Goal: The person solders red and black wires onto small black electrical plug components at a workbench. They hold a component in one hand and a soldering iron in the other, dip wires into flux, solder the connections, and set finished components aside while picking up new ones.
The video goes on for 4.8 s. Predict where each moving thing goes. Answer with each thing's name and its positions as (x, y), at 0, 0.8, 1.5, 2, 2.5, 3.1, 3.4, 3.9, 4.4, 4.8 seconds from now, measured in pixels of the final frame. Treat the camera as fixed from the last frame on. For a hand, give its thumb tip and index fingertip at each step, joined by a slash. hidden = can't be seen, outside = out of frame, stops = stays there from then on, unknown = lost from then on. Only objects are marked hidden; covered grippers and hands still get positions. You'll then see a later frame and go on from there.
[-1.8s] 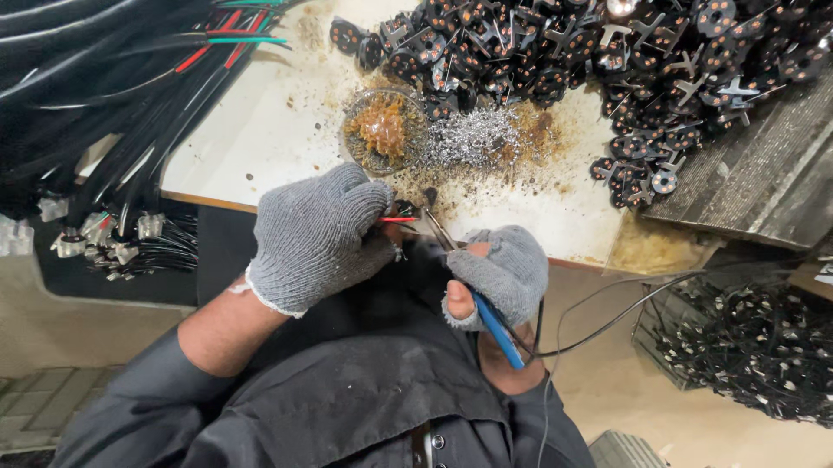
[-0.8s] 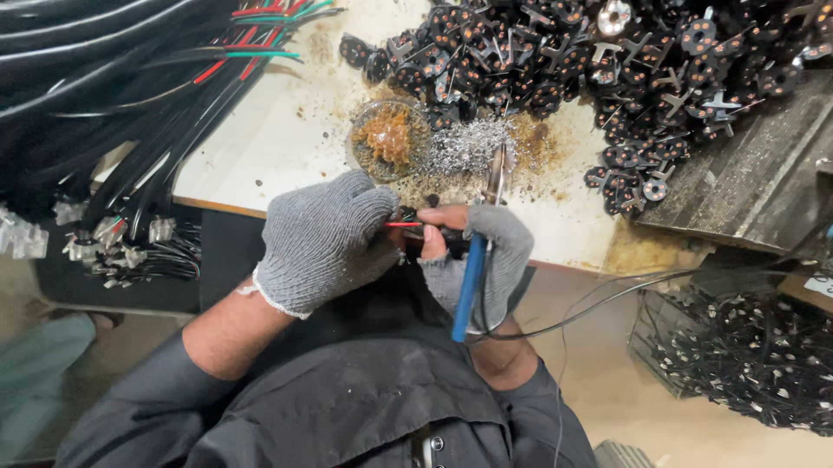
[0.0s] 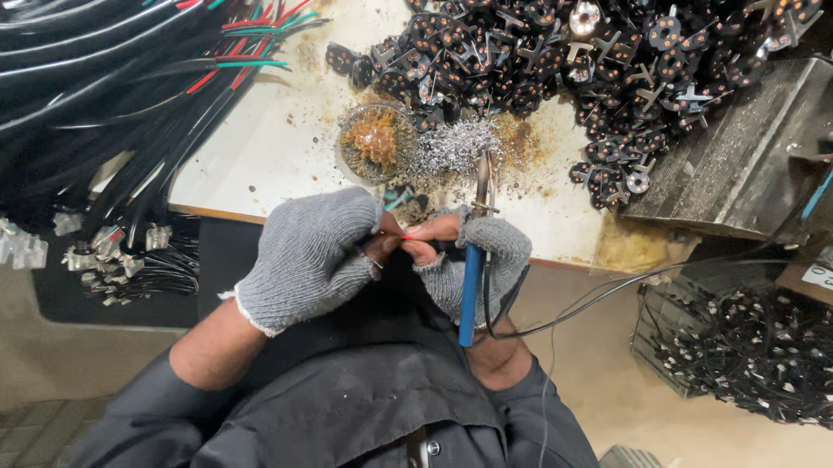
soldering iron with blue handle: (475, 250) (486, 271) (501, 226) (498, 226) (499, 227) (481, 261) (491, 271) (456, 248) (446, 245) (444, 245)
black cable with red and green wire ends: (388, 231) (352, 239) (309, 143) (309, 147) (305, 146) (342, 265) (384, 270) (383, 228) stops
small round black plug component: (406, 202) (367, 199) (330, 99) (333, 99) (330, 99) (381, 227) (417, 240) (397, 227) stops
left hand: (392, 243)/(388, 232) (370, 249)/(347, 247) (345, 152)/(323, 150) (346, 162)/(322, 158) (347, 157)/(323, 156) (366, 295)/(358, 280) (402, 296)/(393, 285) (381, 244)/(370, 232) (373, 249)/(373, 226) (382, 235)/(375, 227)
right hand: (409, 247)/(468, 229) (419, 243)/(448, 230) (437, 223)/(488, 201) (436, 215)/(490, 200) (440, 213)/(493, 197) (439, 254)/(451, 220) (419, 257)/(445, 241) (401, 230)/(421, 218) (390, 241)/(410, 219) (388, 243)/(407, 220)

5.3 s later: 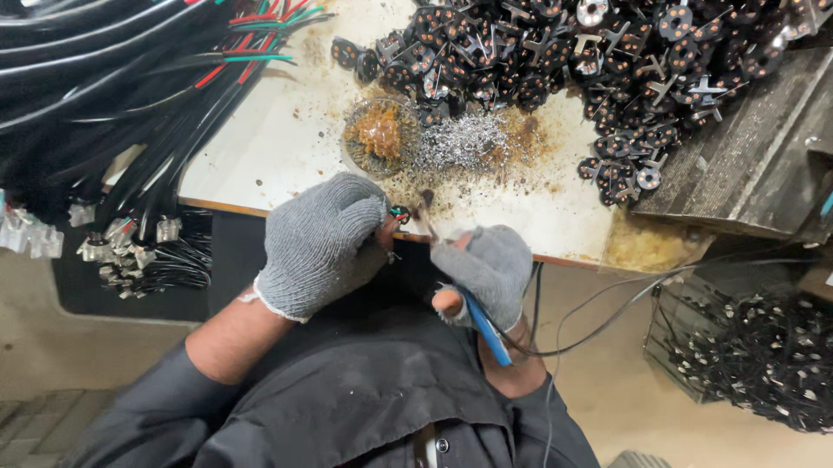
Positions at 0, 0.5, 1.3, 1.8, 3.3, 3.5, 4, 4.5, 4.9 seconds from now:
soldering iron with blue handle: (463, 289) (448, 288) (463, 288) (451, 291) (469, 232) (472, 233) (464, 235) (484, 238) (501, 226)
black cable with red and green wire ends: (391, 214) (389, 215) (391, 215) (392, 214) (393, 214) (394, 213) (392, 215) (314, 260) hidden
left hand: (395, 223)/(378, 224) (389, 231)/(377, 223) (391, 232)/(378, 223) (391, 237)/(380, 222) (394, 234)/(385, 217) (395, 232)/(384, 220) (383, 237)/(379, 222) (295, 275)/(310, 253) (502, 226)/(525, 127)
right hand: (424, 293)/(438, 253) (418, 283)/(422, 266) (434, 280)/(435, 262) (418, 291)/(421, 271) (419, 228)/(434, 206) (421, 218)/(455, 198) (414, 221)/(423, 212) (429, 222)/(473, 209) (441, 224)/(497, 193)

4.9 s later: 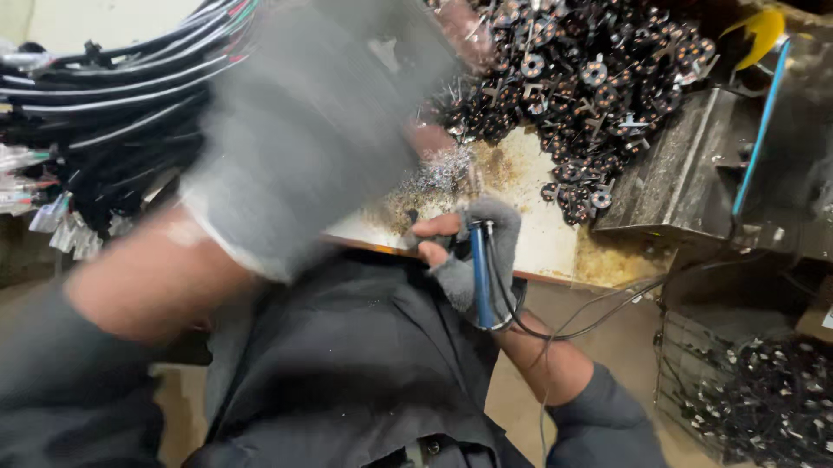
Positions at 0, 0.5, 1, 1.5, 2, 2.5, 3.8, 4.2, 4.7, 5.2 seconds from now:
soldering iron with blue handle: (478, 241) (558, 256) (545, 247) (462, 262) (454, 269) (469, 235) (443, 253) (480, 270) (467, 280) (469, 263)
small round black plug component: (551, 192) (551, 192) (488, 216) (401, 256) (397, 255) (424, 212) (397, 224) stops
black cable with red and green wire ends: hidden hidden hidden hidden hidden hidden (262, 225) (335, 283) (372, 276) (366, 266)
left hand: (449, 190)/(463, 124) (403, 324)/(406, 304) (390, 268)/(401, 233) (388, 272)/(408, 232) (377, 261)/(379, 245) (384, 254)/(381, 247) (277, 229)/(260, 219) (343, 302)/(338, 282) (387, 291)/(381, 274) (387, 277)/(377, 266)
right hand: (427, 243)/(471, 210) (517, 219)/(561, 225) (491, 224)/(546, 212) (403, 270)/(431, 249) (416, 270)/(451, 259) (433, 225)/(459, 208) (384, 247)/(431, 232) (418, 273)/(474, 247) (406, 278)/(435, 268) (403, 269)/(460, 229)

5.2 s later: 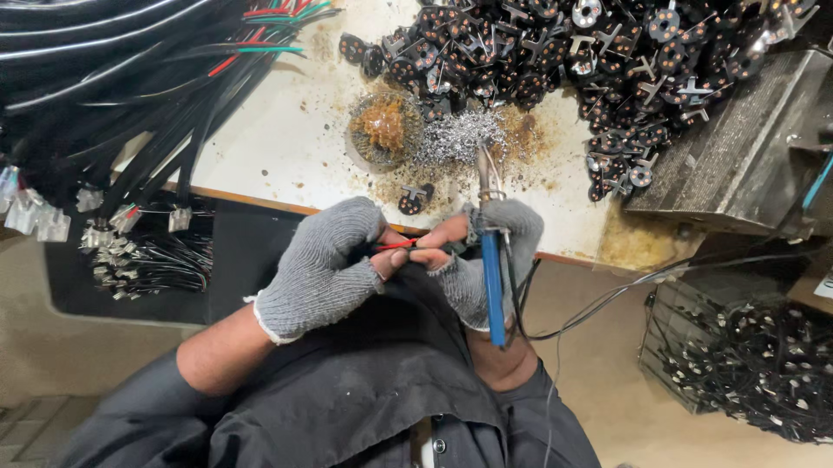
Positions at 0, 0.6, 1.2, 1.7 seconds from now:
soldering iron with blue handle: (489, 247) (483, 244) (493, 218) (465, 231)
black cable with red and green wire ends: (375, 247) (372, 240) (309, 151) (312, 130)
left hand: (397, 260)/(387, 247) (392, 262)/(388, 240) (342, 162)/(319, 158) (350, 139)/(331, 134)
right hand: (415, 251)/(481, 209) (418, 251)/(478, 215) (440, 202)/(469, 199) (405, 219)/(437, 213)

